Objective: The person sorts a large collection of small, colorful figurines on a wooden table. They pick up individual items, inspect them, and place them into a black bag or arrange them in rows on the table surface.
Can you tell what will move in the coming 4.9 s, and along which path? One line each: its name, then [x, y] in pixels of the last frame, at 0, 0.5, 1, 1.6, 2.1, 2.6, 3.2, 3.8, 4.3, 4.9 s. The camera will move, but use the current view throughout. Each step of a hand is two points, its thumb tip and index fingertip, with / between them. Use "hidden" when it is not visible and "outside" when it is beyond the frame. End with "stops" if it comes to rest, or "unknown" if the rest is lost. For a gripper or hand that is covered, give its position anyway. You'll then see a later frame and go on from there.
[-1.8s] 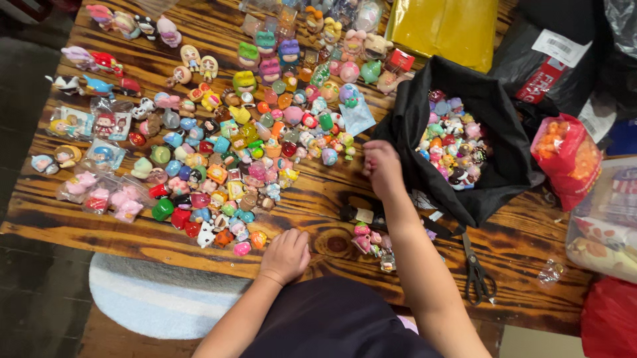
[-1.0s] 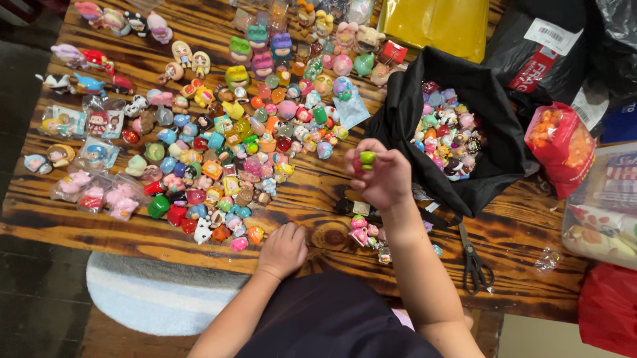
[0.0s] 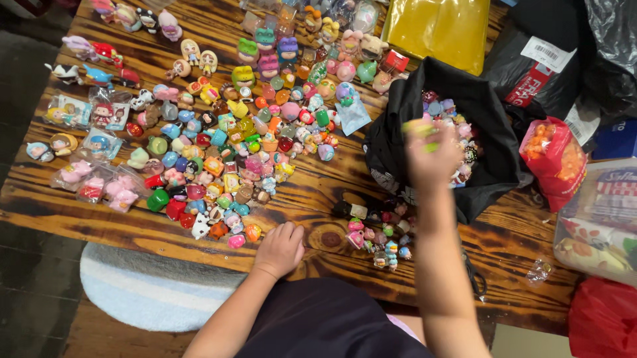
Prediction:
small teal figurine: hidden hidden [351, 115] [348, 159] hidden hidden hidden hidden hidden hidden
round blue and lilac figurine: [325, 152] [325, 152] [325, 152] [325, 152] [342, 161] [440, 149] stops
green cube toy: [322, 117] [322, 117] [322, 117] [322, 117] [322, 117] [322, 117] [322, 117] [325, 120] [329, 164] [334, 219]
right hand: [412, 132]/[425, 128] [395, 112]/[394, 102] [347, 126]/[353, 110] [336, 142]/[342, 143] [354, 159]/[355, 155] [459, 140]/[463, 133] [337, 158]/[344, 141] [319, 124]/[328, 108] [310, 172]/[312, 165] [327, 228]/[334, 212]

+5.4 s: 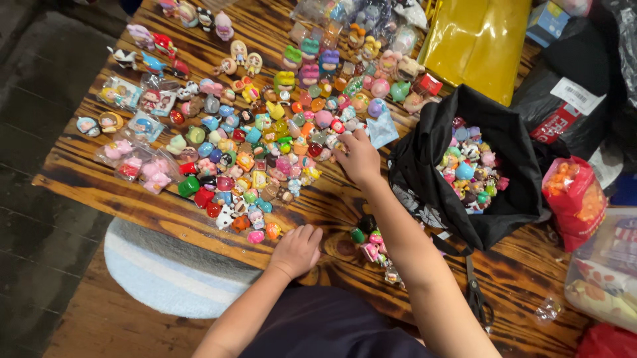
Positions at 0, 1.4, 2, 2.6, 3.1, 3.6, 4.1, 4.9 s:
pink-headed figurine: [341, 145] [350, 176] [365, 185] hidden hidden hidden hidden hidden
yellow-haired figurine: hidden [335, 153] [335, 153] [333, 154] [486, 144] hidden hidden hidden
right hand: [335, 151]/[341, 138] [348, 185]/[348, 168] [375, 182]/[362, 175] [334, 164]/[334, 147] [482, 149]/[490, 145] [361, 146]/[362, 136] [345, 163]/[351, 153] [366, 145]/[372, 147]

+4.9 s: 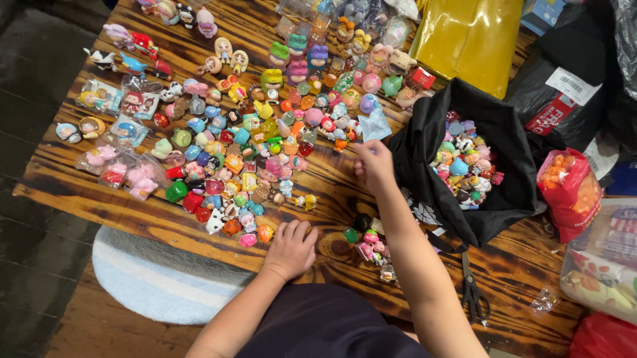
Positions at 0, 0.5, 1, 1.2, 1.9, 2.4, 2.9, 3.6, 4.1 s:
small orange figurine: [340, 144] [343, 144] [361, 155] [382, 155] [384, 173] [385, 187] [390, 189] [398, 192] hidden
pale blue-white figurine: hidden hidden [336, 135] [336, 135] [340, 151] [383, 164] [386, 168] [390, 173] [467, 159]
dark red figurine: hidden hidden hidden hidden hidden [365, 146] [364, 144] [400, 154] [471, 140]
right hand: [356, 145]/[362, 148] [343, 143]/[347, 154] [389, 145]/[359, 157] [392, 126]/[376, 137] [340, 159]/[344, 144] [391, 167]/[382, 153] [357, 147]/[371, 143] [406, 155]/[394, 159] [482, 142]/[470, 146]

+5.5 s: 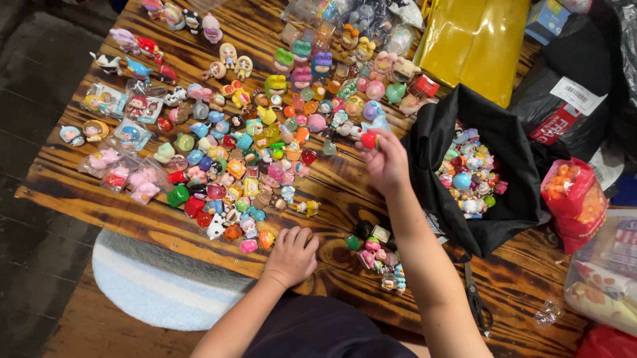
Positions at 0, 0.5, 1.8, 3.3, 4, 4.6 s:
red and white figurine: [369, 140] hidden hidden [381, 180] hidden hidden
white figurine: hidden hidden [358, 132] [395, 155] hidden hidden
right hand: [383, 138]/[374, 131] [341, 140]/[343, 127] [357, 140]/[363, 125] [407, 152]/[387, 156] [464, 138]/[468, 134] [347, 121]/[352, 118]

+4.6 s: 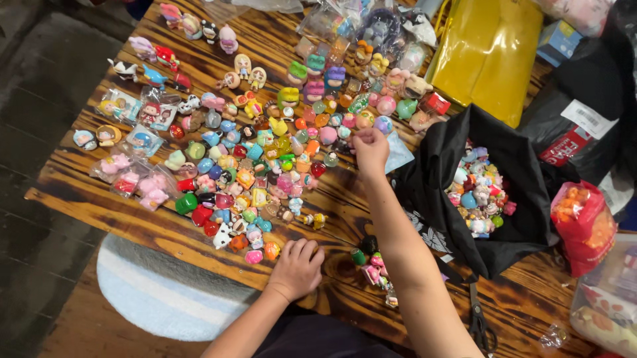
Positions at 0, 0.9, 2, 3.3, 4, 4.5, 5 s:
round mint figurine: [343, 132] [365, 149] hidden hidden hidden hidden hidden
left hand: [318, 270]/[321, 249] [318, 268]/[321, 249] [318, 268]/[321, 248] [259, 279]/[252, 267] [134, 223]/[136, 229] [135, 223]/[138, 232] [136, 226]/[140, 233]
right hand: [352, 137]/[357, 134] [373, 138]/[366, 142] [344, 133]/[345, 123] [313, 197]/[311, 179] [332, 208]/[319, 195] [308, 190]/[316, 174] [307, 177]/[300, 163]

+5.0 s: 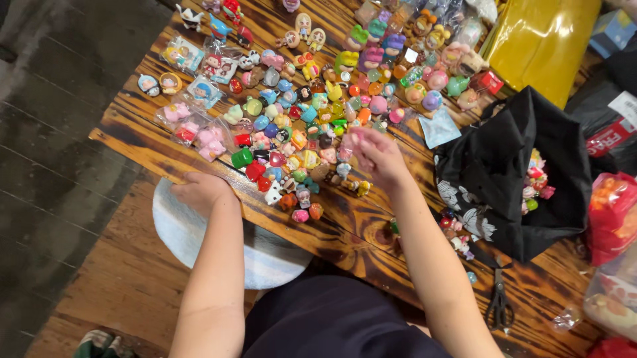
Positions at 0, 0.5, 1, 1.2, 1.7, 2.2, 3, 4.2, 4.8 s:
translucent pink toy: [349, 142] [391, 164] hidden hidden hidden hidden hidden hidden hidden
pink and blue figurine: hidden hidden [350, 155] [359, 155] [429, 177] [551, 159] hidden hidden hidden
light blue and white figurine: [343, 170] [343, 170] [343, 170] [343, 170] [343, 170] [343, 170] [343, 170] [373, 167] [392, 185]
round cream figurine: hidden hidden hidden hidden [352, 153] [352, 153] [352, 153] [356, 158] [374, 176]
right hand: [361, 143]/[353, 129] [402, 155]/[378, 154] [341, 160]/[353, 149] [349, 155]/[357, 149] [441, 181]/[419, 172] [552, 160]/[559, 164] [341, 166]/[344, 159] [352, 169]/[358, 152] [376, 188]/[378, 173]

